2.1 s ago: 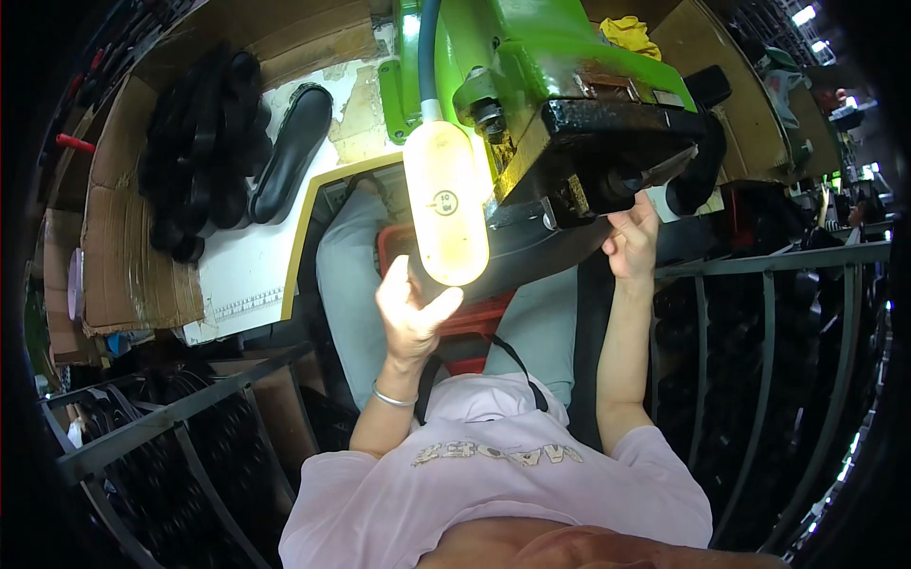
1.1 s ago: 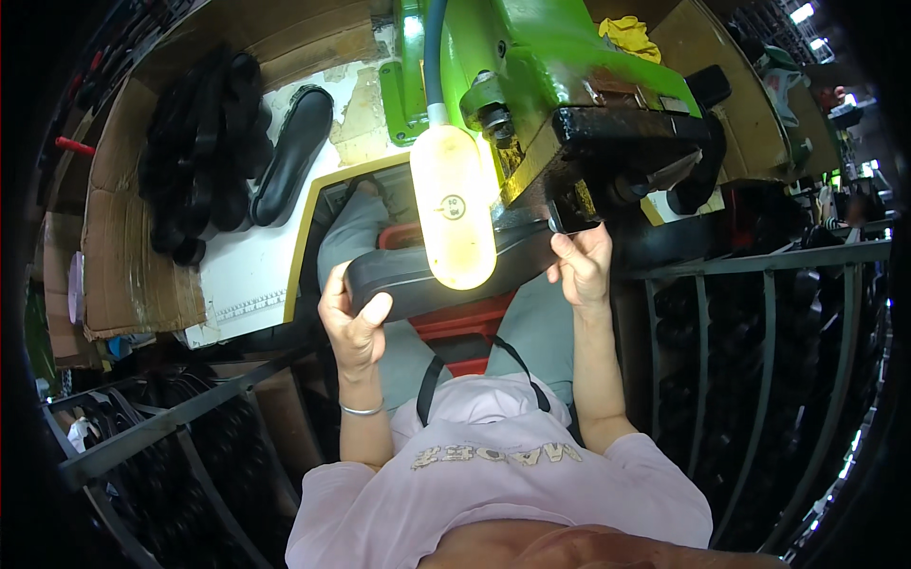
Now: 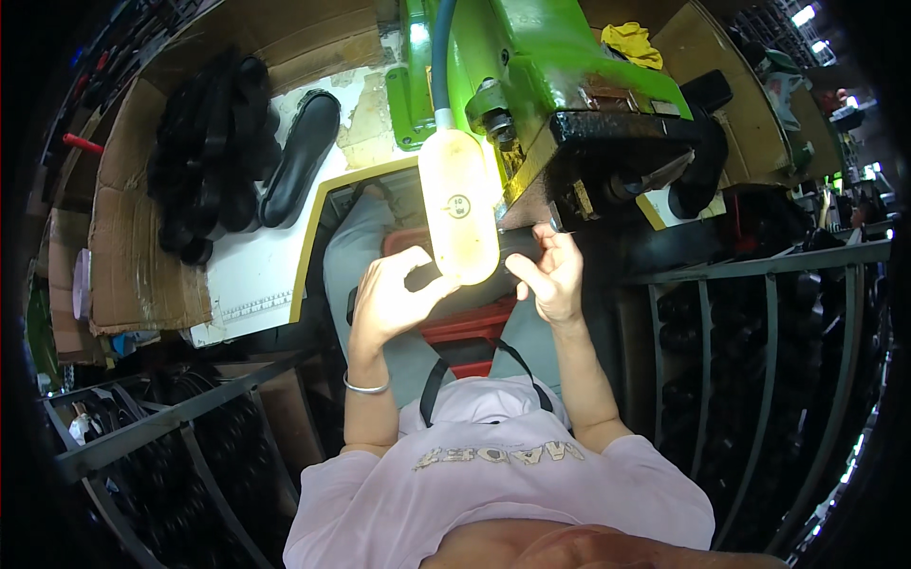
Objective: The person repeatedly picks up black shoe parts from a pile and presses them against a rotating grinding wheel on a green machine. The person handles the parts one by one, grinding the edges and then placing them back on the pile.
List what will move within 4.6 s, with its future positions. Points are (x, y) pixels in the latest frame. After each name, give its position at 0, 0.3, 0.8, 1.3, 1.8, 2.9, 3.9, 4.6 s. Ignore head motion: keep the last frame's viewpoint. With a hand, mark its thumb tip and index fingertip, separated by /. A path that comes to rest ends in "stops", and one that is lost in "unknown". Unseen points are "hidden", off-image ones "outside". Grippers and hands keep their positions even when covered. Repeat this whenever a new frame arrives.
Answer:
black shoe sole: (453, 284) (468, 291) (468, 285) (475, 284) (499, 292) (552, 267) (547, 255) (530, 251)
left hand: (452, 282)/(432, 273) (459, 297)/(446, 292) (489, 264)/(475, 250) (475, 278)/(470, 259) (490, 276)/(484, 275) (499, 273)/(486, 254) (481, 269)/(471, 250) (477, 278)/(456, 258)
right hand: (509, 259)/(526, 232) (491, 266)/(519, 233) (529, 255)/(541, 231) (503, 265)/(529, 233) (480, 365)/(470, 329) (612, 292)/(618, 265) (623, 241)/(629, 210) (595, 252)/(616, 207)

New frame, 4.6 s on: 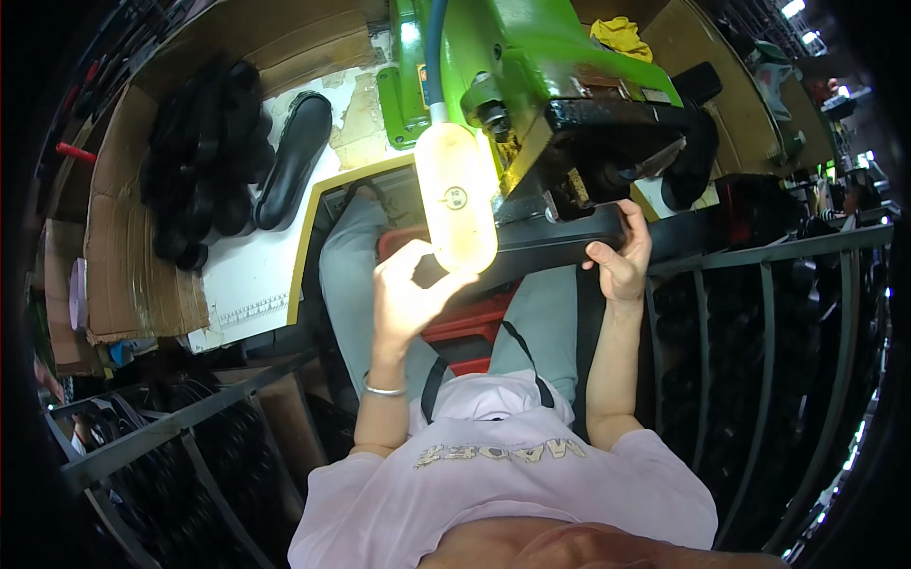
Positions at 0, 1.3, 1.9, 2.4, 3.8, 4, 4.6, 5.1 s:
black shoe sole: (524, 246) (485, 263) (461, 276) (457, 289) (569, 68) (571, 43) hidden hidden
black shoe sole: (293, 161) (293, 161) (293, 161) (293, 161) (293, 161) (289, 159) (464, 291) (516, 284)
left hand: (471, 275)/(450, 256) (429, 260)/(408, 254) (439, 293)/(412, 270) (446, 300)/(425, 291) (368, 245)/(353, 228) (312, 245)/(284, 200) (432, 331)/(409, 300) (522, 269)/(514, 241)
right hand: (588, 245)/(607, 199) (531, 258)/(557, 209) (479, 281)/(523, 226) (475, 280)/(525, 226) (575, 116)/(591, 85) (571, 172)/(585, 143) (538, 274)/(540, 246) (506, 342)/(502, 314)

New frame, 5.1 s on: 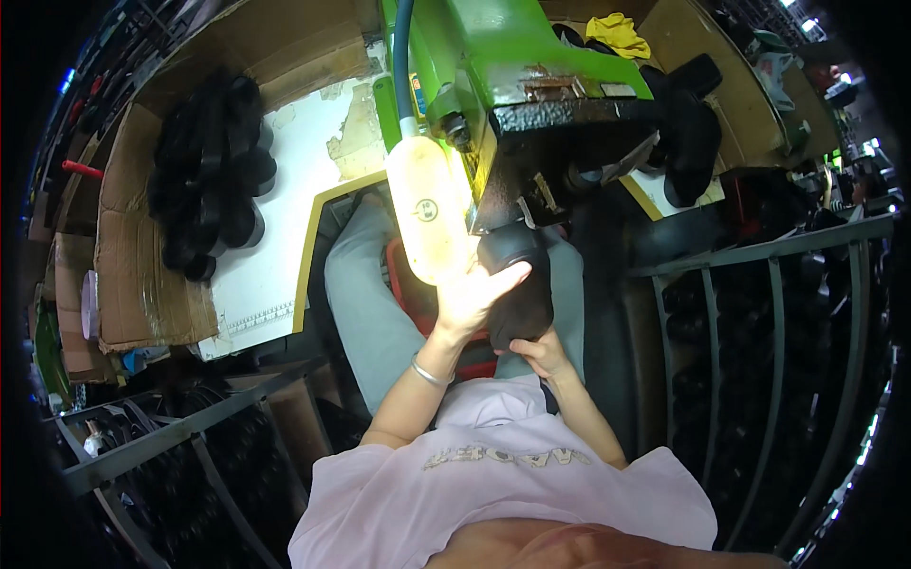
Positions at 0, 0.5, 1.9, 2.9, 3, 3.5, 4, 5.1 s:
black shoe sole: (517, 287) (539, 258) (482, 274) (485, 267) (481, 270) (467, 283) (486, 273) (538, 278)
left hand: (520, 273)/(511, 245) (486, 283)/(466, 251) (414, 310)/(389, 273) (493, 264)/(466, 249) (490, 258)/(465, 241) (437, 280)/(428, 274) (495, 263)/(480, 254) (501, 276)/(491, 261)
right hand: (510, 345)/(506, 317) (603, 257)/(613, 234) (555, 253)/(566, 226) (551, 242)/(560, 225) (545, 244)/(555, 225) (499, 262)/(510, 236) (520, 259)/(528, 233) (598, 299)/(602, 276)

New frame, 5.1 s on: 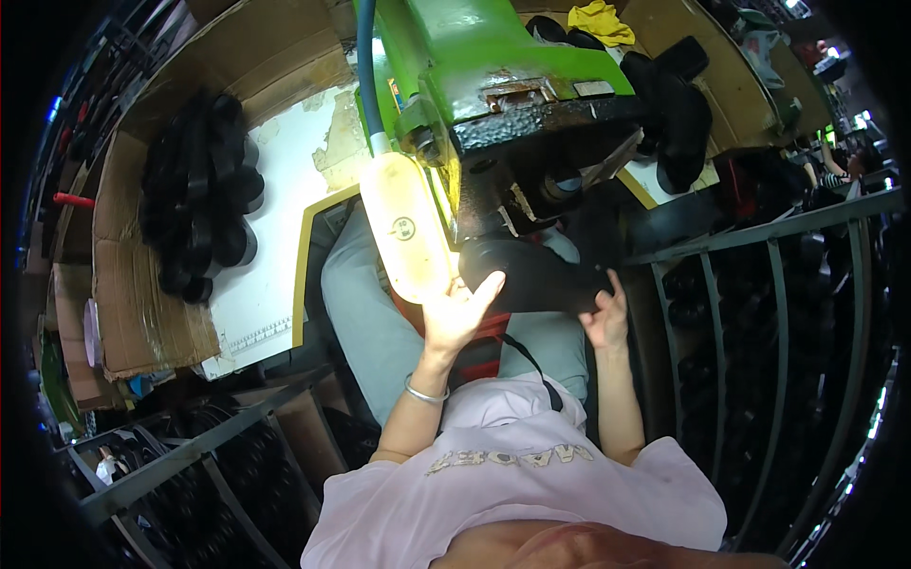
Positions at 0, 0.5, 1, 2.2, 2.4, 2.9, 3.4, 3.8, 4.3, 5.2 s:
black shoe sole: (534, 277) (497, 259) (537, 244) (461, 267) (457, 281) (458, 281) (449, 310) (519, 303) (614, 65) (600, 54)
left hand: (496, 278)/(485, 264) (434, 282)/(415, 258) (497, 260)/(482, 243) (466, 278)/(428, 261) (428, 282)/(403, 262) (440, 290)/(404, 278) (448, 323)/(430, 317) (477, 338)/(453, 313) (248, 193)/(222, 162) (419, 315)/(389, 291)
right hand: (597, 294)/(600, 270) (578, 224)/(582, 188) (632, 206)/(635, 176) (534, 260)/(552, 214) (504, 269)/(531, 215) (511, 272)/(547, 223) (468, 293)/(508, 234) (524, 325)/(533, 257) (626, 106)/(618, 86) (487, 315)/(486, 267)

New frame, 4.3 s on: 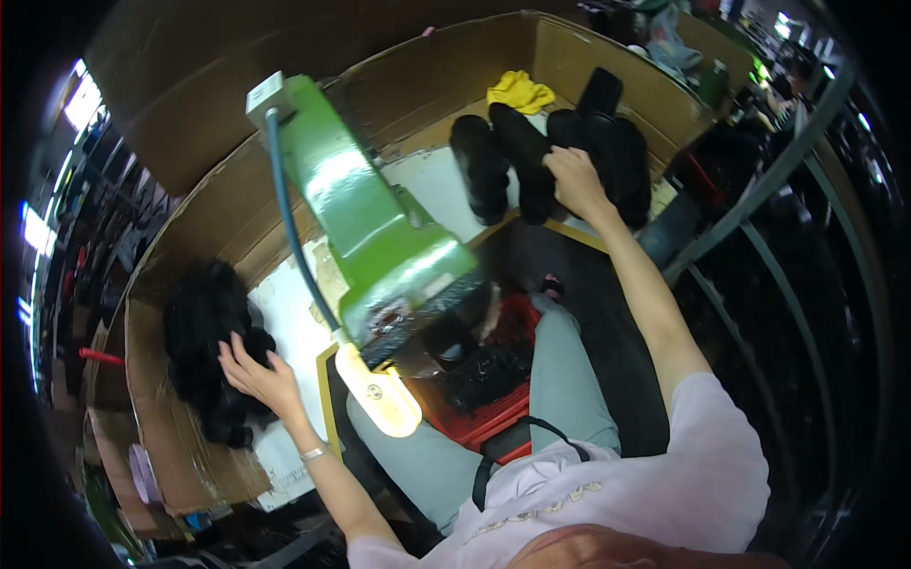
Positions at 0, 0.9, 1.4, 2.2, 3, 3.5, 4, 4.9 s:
black shoe sole: (525, 156) (508, 155) (497, 154) hidden hidden hidden hidden hidden
black shoe sole: hidden (447, 409) (509, 382) (492, 365) (474, 382) (444, 414) (470, 387) (506, 357)
left hand: (264, 357)/(235, 335) (430, 433)/(402, 419) (507, 379)/(481, 387) (462, 408)/(432, 390) (450, 435)/(414, 413) (399, 453)/(377, 438) (478, 385)/(464, 376) (469, 390)/(450, 375)
right hand: (560, 176)/(546, 162) (500, 411)/(488, 369) (543, 425)/(532, 409) (546, 291)/(544, 270) (532, 320)/(534, 295) (490, 358)/(493, 329) (476, 376)/(481, 346) (573, 319)/(569, 295)

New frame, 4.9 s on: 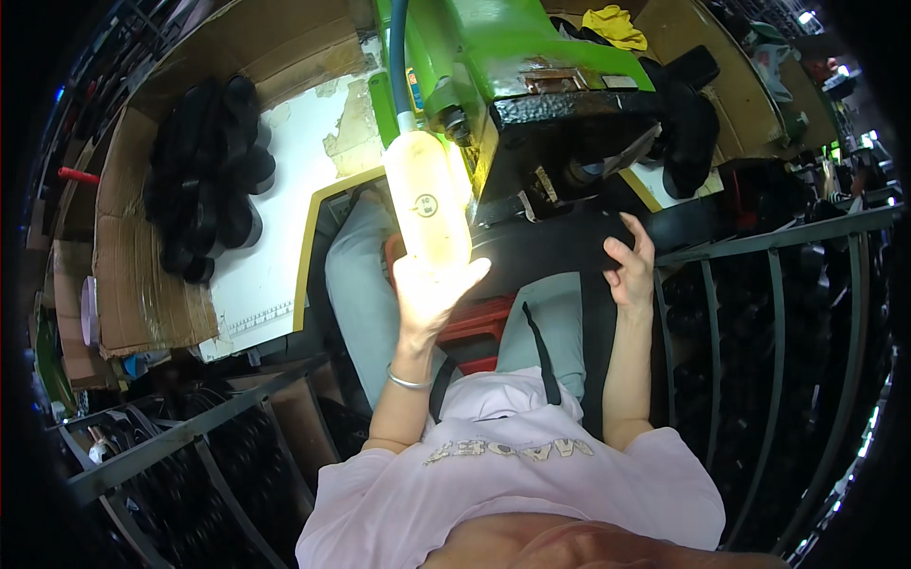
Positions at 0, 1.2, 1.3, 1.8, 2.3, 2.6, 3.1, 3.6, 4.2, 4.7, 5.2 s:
black shoe sole: (530, 249) (520, 252) (503, 259) (516, 248) (490, 261) (457, 280) (466, 275) (462, 294) (479, 269) (629, 223) (658, 98)
left hand: (479, 269)/(464, 245) (451, 275)/(443, 257) (429, 279)/(421, 267) (471, 269)/(450, 258) (440, 266)/(413, 271) (407, 285)/(381, 296) (472, 289)/(433, 259) (456, 296)/(429, 287) (475, 294)/(448, 269) (499, 344)/(479, 315) (391, 279)/(386, 275)
right hand: (609, 240)/(609, 217) (587, 229)/(594, 199) (568, 240)/(579, 205) (566, 241)/(585, 199) (536, 247)/(556, 210) (498, 267)/(523, 226) (501, 274)/(527, 231) (478, 279)/(518, 223) (513, 279)/(544, 233) (625, 256)/(667, 208) (664, 124)/(673, 98)

